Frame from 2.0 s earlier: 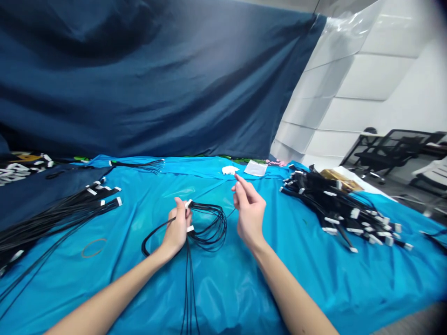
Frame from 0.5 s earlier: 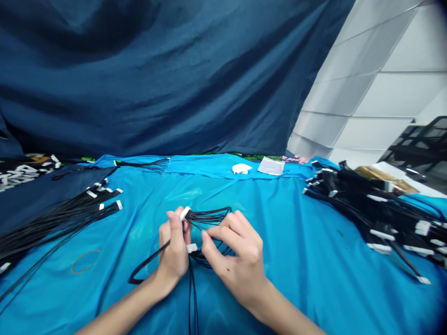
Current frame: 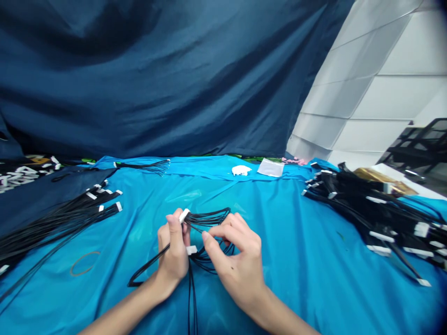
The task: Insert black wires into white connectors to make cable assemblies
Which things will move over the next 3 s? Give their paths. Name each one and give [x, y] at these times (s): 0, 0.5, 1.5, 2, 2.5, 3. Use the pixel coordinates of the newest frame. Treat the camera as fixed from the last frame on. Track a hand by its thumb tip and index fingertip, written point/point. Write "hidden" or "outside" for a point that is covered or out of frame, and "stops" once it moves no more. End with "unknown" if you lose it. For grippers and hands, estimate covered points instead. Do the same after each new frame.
looped black wire assembly with white connectors: [196, 241] [195, 241] [194, 242] [195, 248] stops
right hand: [211, 232]/[207, 245] [210, 234]/[206, 247] [209, 236]/[204, 252] [205, 235]/[199, 239] [205, 235]/[202, 245] [203, 239]/[201, 248]

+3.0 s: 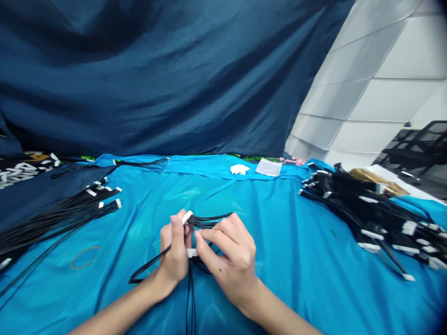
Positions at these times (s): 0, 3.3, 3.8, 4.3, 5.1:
looped black wire assembly with white connectors: [194, 245] [196, 243] [196, 241] [186, 229] [184, 235]
left hand: [177, 215]/[192, 228] [173, 199]/[183, 223] [174, 200]/[182, 224] [161, 198]/[172, 218] unknown

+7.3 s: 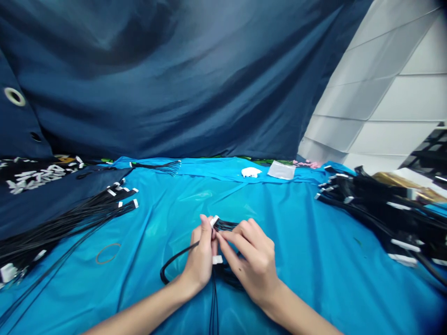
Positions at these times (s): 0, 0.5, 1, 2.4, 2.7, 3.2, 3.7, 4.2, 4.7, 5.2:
looped black wire assembly with white connectors: [218, 255] [209, 244] [206, 242] [214, 243] [214, 249] [216, 260] [216, 264] [218, 262] stops
left hand: [204, 213]/[214, 233] [203, 204]/[208, 228] [198, 202]/[206, 227] [196, 204]/[201, 225] [195, 212]/[207, 229] [197, 222]/[211, 224] [197, 220]/[211, 222] [203, 218]/[214, 237] [202, 217]/[215, 229] [204, 216]/[213, 238]
right hand: [224, 235]/[220, 239] [219, 243]/[211, 235] [209, 258]/[202, 254] [256, 206]/[244, 191] [225, 235]/[215, 226] [225, 247]/[216, 238] [223, 246]/[214, 237] [224, 241]/[216, 238] [223, 240]/[216, 240] [225, 241]/[215, 230]

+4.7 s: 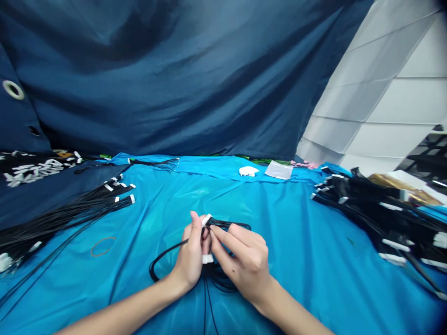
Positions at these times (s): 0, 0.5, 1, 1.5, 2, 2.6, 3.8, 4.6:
left hand: [196, 212]/[209, 224] [198, 211]/[207, 233] [198, 210]/[208, 221] [202, 210]/[206, 233] [204, 210]/[205, 235] [206, 212]/[205, 237] [209, 214]/[207, 233] [218, 217]/[212, 231]
right hand: [215, 235]/[209, 235] [217, 235]/[208, 225] [216, 233]/[212, 237] [216, 233]/[213, 236] [217, 231]/[213, 236] [216, 233]/[213, 238] [215, 234]/[212, 242] [213, 234]/[212, 243]

